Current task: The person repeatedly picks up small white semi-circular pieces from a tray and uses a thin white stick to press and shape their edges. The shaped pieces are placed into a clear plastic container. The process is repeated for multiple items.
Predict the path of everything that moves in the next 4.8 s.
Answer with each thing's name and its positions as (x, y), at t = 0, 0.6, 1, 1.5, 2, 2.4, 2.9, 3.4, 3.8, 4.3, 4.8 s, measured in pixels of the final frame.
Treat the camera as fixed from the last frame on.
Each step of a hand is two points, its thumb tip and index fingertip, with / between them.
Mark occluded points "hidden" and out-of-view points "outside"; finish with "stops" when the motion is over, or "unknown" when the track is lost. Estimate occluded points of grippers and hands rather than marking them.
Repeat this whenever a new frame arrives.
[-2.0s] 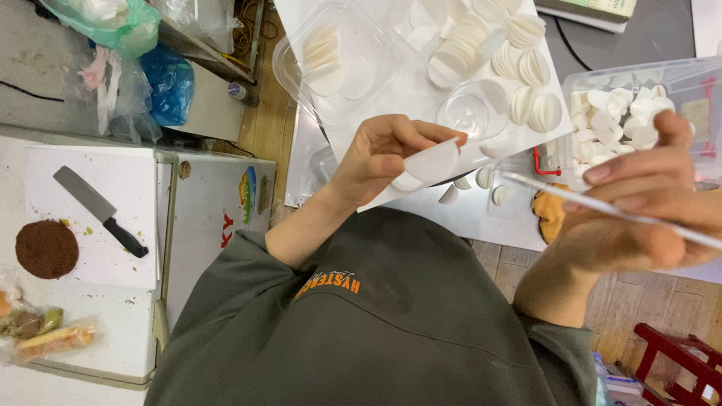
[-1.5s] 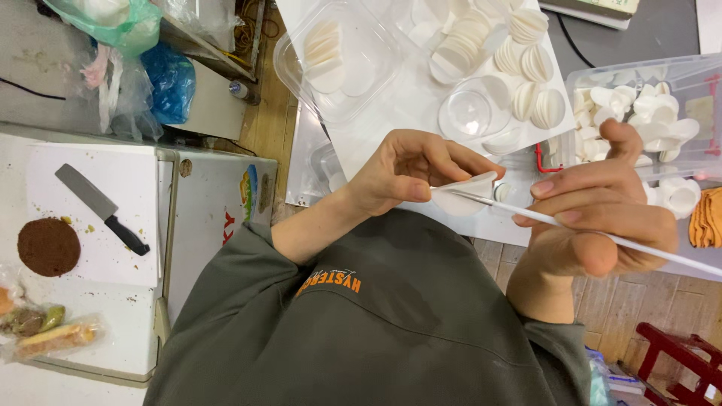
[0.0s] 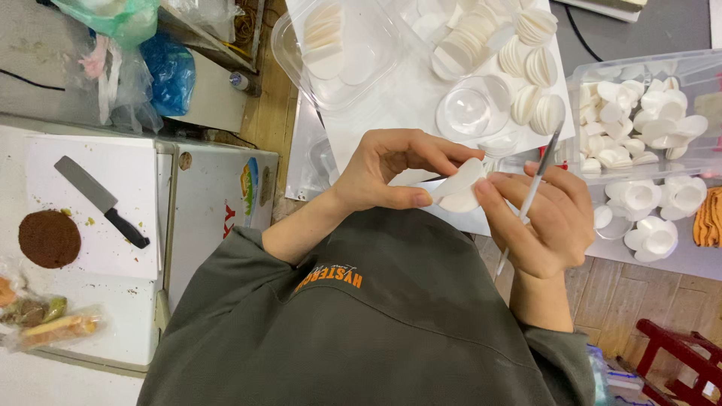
thin white brush: (530, 197) (536, 187) (522, 170) (501, 162) (506, 130) (551, 208) (540, 218) (546, 217) (575, 200) (571, 204) (584, 206)
layered white semicircle stack: (460, 186) (476, 173) (449, 164) (445, 160) (408, 144) (414, 152) (429, 165) (433, 162) (446, 181) (512, 206) (523, 187)
left hand: (431, 198)/(447, 171) (445, 185)/(462, 163) (449, 171)/(450, 153) (444, 165)/(445, 153) (396, 136)/(400, 120) (404, 137)/(416, 124) (421, 151)/(435, 137) (425, 153)/(439, 137) (441, 169)/(452, 157) (420, 98)/(421, 85) (447, 25)/(429, 10)
right hand: (480, 177)/(476, 184) (495, 168)/(492, 169) (468, 161)/(484, 156) (462, 164)/(470, 148) (469, 124)/(484, 121) (532, 205)/(533, 191) (508, 206)/(520, 194) (517, 204)/(525, 194) (476, 227)/(484, 191) (524, 199)/(527, 194) (539, 189)/(550, 184)

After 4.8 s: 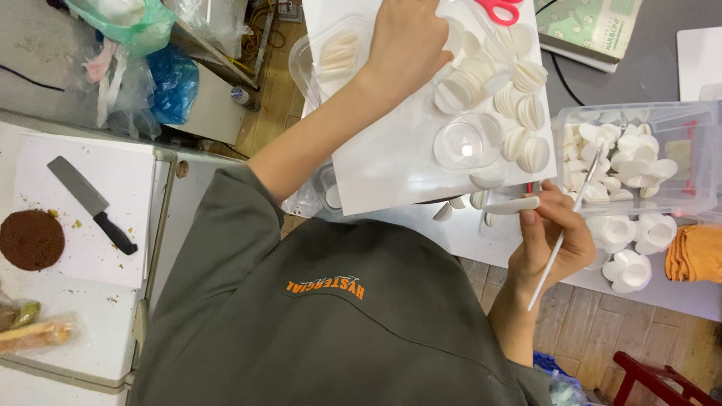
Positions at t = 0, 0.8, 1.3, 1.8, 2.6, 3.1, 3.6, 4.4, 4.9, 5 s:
thin white brush: (566, 226) (545, 186) (541, 184) (543, 179) (545, 183) (557, 192) (536, 206) (533, 208) (511, 203) (509, 202)
layered white semicircle stack: (511, 205) (482, 163) (483, 158) (485, 154) (490, 153) (502, 163) (477, 186) (473, 188) (451, 177) (450, 176)
folded white paper circle: hidden hidden (446, 84) (453, 79) (467, 70) (452, 64) (427, 104) (394, 155) (445, 167) (447, 170)
left hand: (446, 56)/(431, 40) (448, 48)/(447, 31) (438, 67)/(441, 60) (457, 103)/(442, 89) (457, 65)/(471, 44) (452, 58)/(453, 41) (379, 149)/(385, 132) (395, 157)/(400, 139) (435, 169)/(418, 172) (437, 172)/(422, 174)
right hand: (525, 208)/(536, 204) (499, 164)/(513, 163) (498, 160)/(511, 159) (501, 153)/(513, 153) (505, 156)/(517, 155) (520, 166)/(532, 165) (494, 185)/(508, 183) (489, 186)/(503, 184) (467, 179)/(478, 180) (466, 178)/(477, 178)

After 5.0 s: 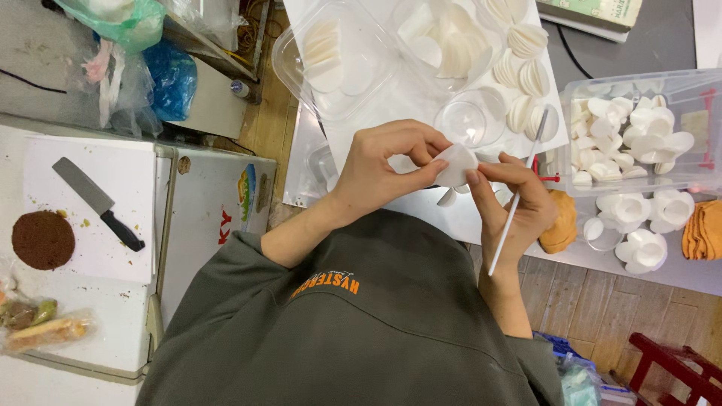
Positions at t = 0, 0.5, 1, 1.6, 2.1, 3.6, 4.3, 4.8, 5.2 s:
thin white brush: (518, 193) (531, 197) (531, 194) (531, 207) (527, 205) (543, 143) (551, 236) (582, 228) (490, 215)
layered white semicircle stack: (456, 168) (464, 175) (469, 170) (463, 180) (459, 181) (425, 155) (443, 168) (442, 170) (447, 231)
left hand: (442, 164)/(426, 167) (446, 168)/(442, 171) (452, 173)/(446, 172) (452, 183)/(454, 155) (449, 182)/(456, 147) (412, 148)/(426, 134) (430, 161)/(446, 147) (429, 163)/(447, 150) (438, 212)/(437, 195)
right hand: (472, 169)/(484, 168) (478, 177)/(493, 176) (480, 170)/(495, 170) (473, 177)/(486, 181) (460, 180)/(476, 185) (502, 129)/(519, 131) (536, 242)/(523, 214) (589, 259)/(546, 197) (449, 237)/(455, 221)

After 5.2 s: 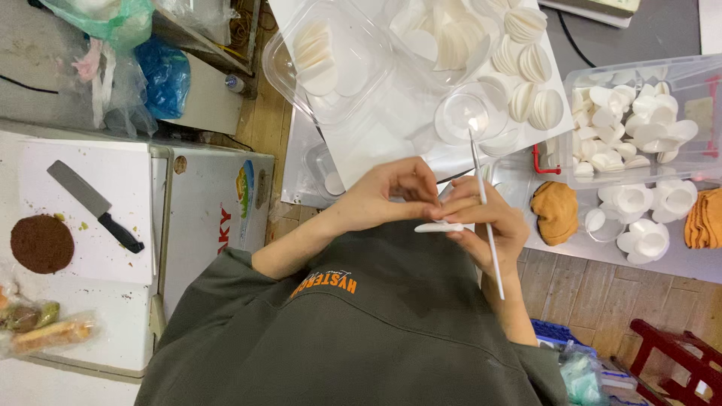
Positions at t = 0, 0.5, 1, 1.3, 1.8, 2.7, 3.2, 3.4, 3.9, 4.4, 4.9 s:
thin white brush: (485, 210) (504, 196) (502, 190) (501, 190) (496, 195) (514, 188) (548, 152) (529, 131) (547, 146) (533, 226) (533, 232)
layered white semicircle stack: (442, 228) (452, 180) (444, 170) (443, 169) (440, 174) (452, 178) (434, 164) (429, 170) (419, 162) (432, 171) (432, 170)
folded white paper circle: (424, 140) (395, 147) (439, 166) (439, 166) hidden hidden hidden hidden hidden hidden hidden
left hand: (433, 209)/(431, 191) (412, 134)/(405, 134) (423, 167)/(418, 169) (423, 168)/(418, 170) (424, 179)/(421, 162) (442, 178)/(429, 176) (423, 160)/(434, 139) (419, 163)/(431, 146) (410, 151)/(428, 136) (425, 159)/(445, 145) (424, 160)/(443, 146)
right hand: (444, 234)/(450, 218) (462, 184)/(473, 183) (455, 172)/(466, 169) (455, 173)/(465, 170) (451, 175)/(465, 173) (457, 178)/(471, 171) (535, 127)/(516, 130) (488, 115)/(508, 128) (529, 140)/(518, 131) (512, 209)/(509, 197) (503, 211)/(501, 204)

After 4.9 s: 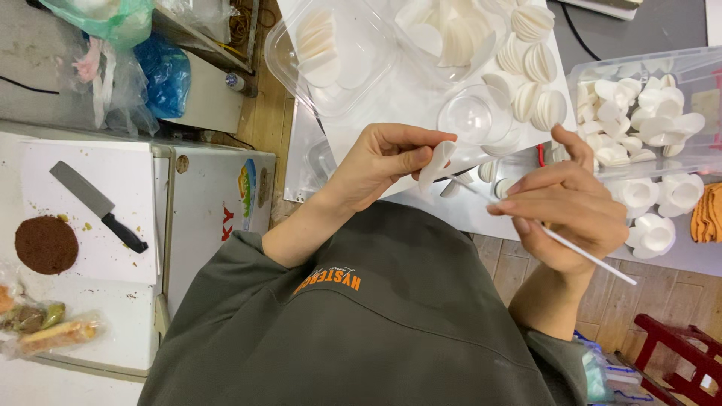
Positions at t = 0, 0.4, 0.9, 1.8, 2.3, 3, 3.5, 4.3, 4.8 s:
thin white brush: (539, 227) (532, 236) (501, 202) (569, 194) (555, 185) (547, 179) (546, 180) (541, 178) (525, 180)
layered white semicircle stack: (435, 165) (435, 164) (464, 217) (532, 184) (504, 176) (493, 153) (492, 152) (504, 146) (482, 155)
folded white paper circle: hidden hidden hidden (437, 51) (508, 125) (493, 144) (493, 145) hidden hidden
left hand: (427, 154)/(447, 140) (427, 153)/(444, 141) (461, 200)/(461, 174) (450, 31)/(439, 21) (502, 109)/(497, 96) (477, 147)/(459, 155) (476, 150)/(462, 156) (480, 158)/(485, 141) (473, 157)/(483, 126)
right hand: (509, 205)/(506, 198) (507, 223)/(502, 210) (471, 209)/(472, 190) (546, 186)/(556, 170) (526, 182)/(544, 170) (505, 156)/(529, 150) (505, 155)/(527, 149) (503, 147)/(523, 150) (483, 164)/(505, 162)

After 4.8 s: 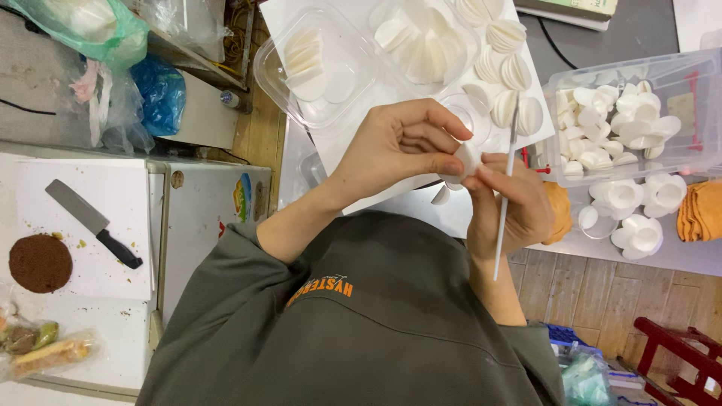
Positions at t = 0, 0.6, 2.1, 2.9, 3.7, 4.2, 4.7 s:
thin white brush: (507, 186) (499, 182) (508, 181) (510, 197) (512, 203) (519, 205) (519, 208)
layered white semicircle stack: (465, 162) (452, 167) (461, 179) (464, 196) (468, 199) (475, 200) (472, 195)
left hand: (455, 165)/(464, 135) (455, 146)/(455, 141) (451, 154)/(466, 143) (459, 228)/(481, 175) (460, 224)/(488, 186) (461, 221)/(491, 180) (466, 212)/(488, 175)
right hand: (466, 171)/(487, 169) (460, 167)/(473, 155) (474, 175)/(482, 163) (467, 214)/(499, 190) (470, 212)/(504, 198) (479, 218)/(510, 199) (472, 211)/(511, 199)

